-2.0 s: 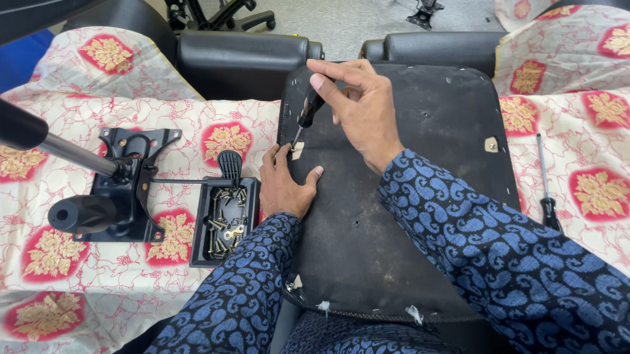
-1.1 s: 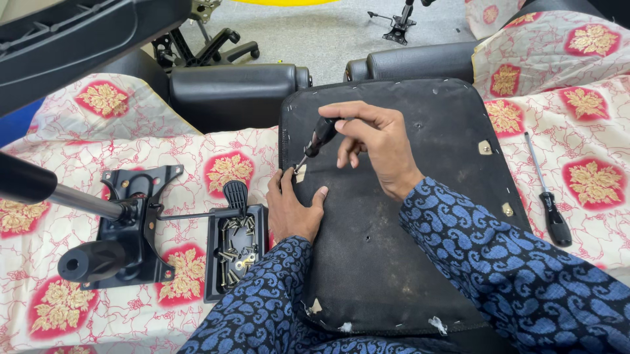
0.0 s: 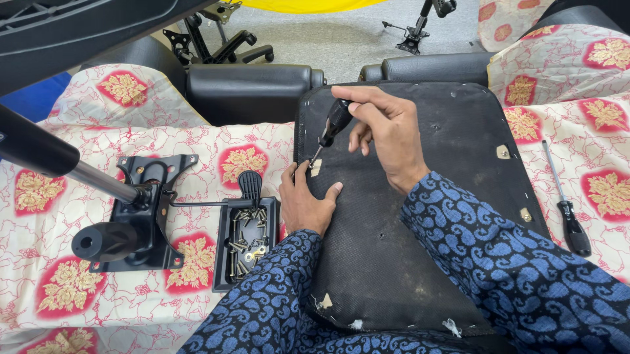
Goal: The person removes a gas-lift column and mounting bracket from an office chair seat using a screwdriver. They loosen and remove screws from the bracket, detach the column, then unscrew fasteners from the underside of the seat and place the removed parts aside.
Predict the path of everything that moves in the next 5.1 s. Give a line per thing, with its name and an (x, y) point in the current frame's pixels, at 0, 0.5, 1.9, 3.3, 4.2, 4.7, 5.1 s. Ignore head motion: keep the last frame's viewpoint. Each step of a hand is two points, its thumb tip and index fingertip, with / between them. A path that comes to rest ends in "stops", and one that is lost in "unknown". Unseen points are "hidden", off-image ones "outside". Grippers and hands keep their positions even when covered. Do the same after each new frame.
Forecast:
right hand: (353, 108)/(337, 94) (345, 111)/(334, 95) (354, 94)/(346, 79) (346, 95)/(342, 75) (347, 91)/(346, 77) (348, 93)/(343, 79) (342, 95)/(336, 85)

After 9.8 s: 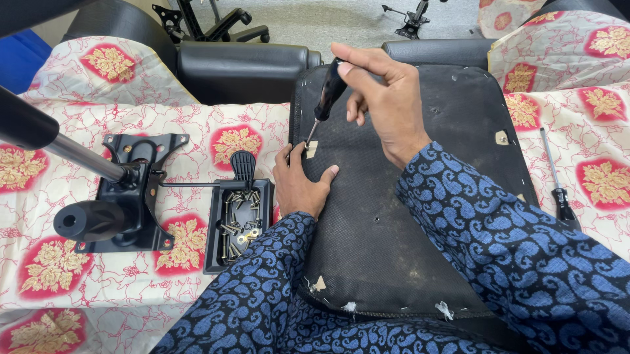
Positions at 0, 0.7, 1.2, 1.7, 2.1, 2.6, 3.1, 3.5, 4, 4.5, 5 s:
black-handled screwdriver: (326, 104) (327, 106) (330, 106) (329, 106) (327, 108) (330, 108) (329, 107) (329, 106) (332, 108) (337, 109) (372, 116)
right hand: (346, 70)/(334, 52) (341, 70)/(334, 61) (338, 69)/(332, 54) (334, 72)/(330, 59) (338, 76)/(330, 60) (341, 76)/(334, 59) (337, 74)/(332, 54) (340, 71)/(334, 55) (348, 72)/(340, 51) (346, 88)/(347, 53) (423, 93)/(423, 79)

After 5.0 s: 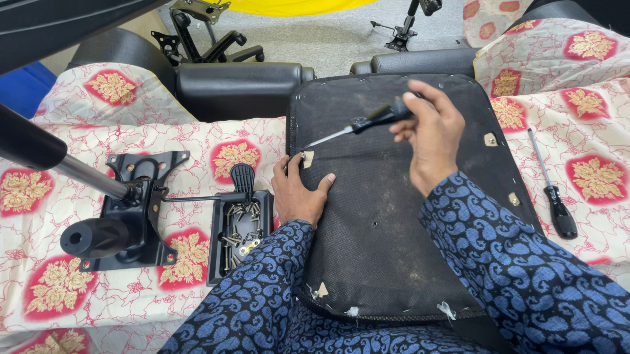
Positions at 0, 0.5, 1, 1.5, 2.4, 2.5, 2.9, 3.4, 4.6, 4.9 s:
black-handled screwdriver: (362, 124) (391, 163) stops
right hand: (410, 101)/(410, 87) (425, 150)/(439, 152) (310, 152)/(313, 142) (304, 156)/(303, 151) (302, 159)/(299, 151) (304, 159)/(295, 150) (305, 159)/(293, 149) (306, 157)/(290, 142) stops

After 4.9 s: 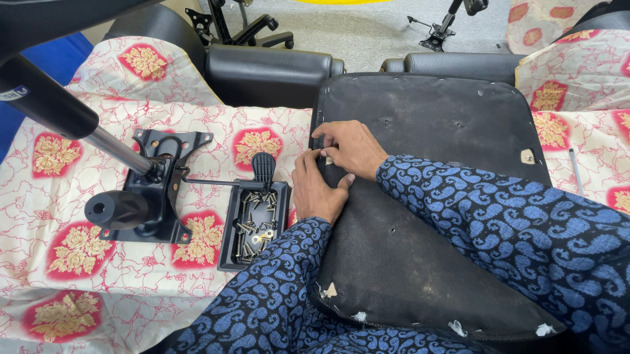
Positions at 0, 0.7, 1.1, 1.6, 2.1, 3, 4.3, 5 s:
right hand: (327, 151)/(315, 135) (320, 152)/(313, 135) (328, 154)/(309, 139) (330, 154)/(303, 138) (328, 155)/(308, 141) (322, 154)/(314, 143) (331, 156)/(309, 142) (330, 159)/(310, 148)

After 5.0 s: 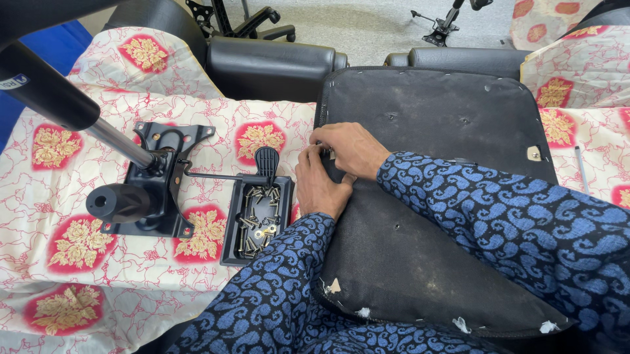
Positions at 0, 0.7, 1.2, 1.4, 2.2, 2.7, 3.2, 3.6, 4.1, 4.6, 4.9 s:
black-handled screwdriver: (458, 160) (458, 160) (458, 160) (458, 160) (458, 160) (458, 160) (458, 160) (458, 160) (458, 160) (458, 160) (429, 189)
small metal screw: hidden hidden hidden hidden hidden (327, 143) (358, 163) (353, 183) (244, 196) hidden hidden
left hand: (354, 176)/(320, 147) (353, 176)/(318, 146) (353, 177)/(319, 145) (353, 176)/(319, 145) (356, 175)/(320, 145) (354, 173)/(319, 146) (359, 171)/(349, 162) (346, 188)/(342, 188) (244, 200)/(237, 200) (272, 197)/(262, 187) (330, 217)/(312, 181)
right hand: (333, 154)/(314, 142) (331, 151)/(313, 139) (332, 149)/(312, 134) (329, 149)/(312, 126) (330, 145)/(310, 126) (337, 141)/(325, 122) (363, 148)/(360, 148) (358, 173)/(361, 179) (371, 182)/(367, 189) (384, 187)/(383, 185) (432, 171)/(444, 148)

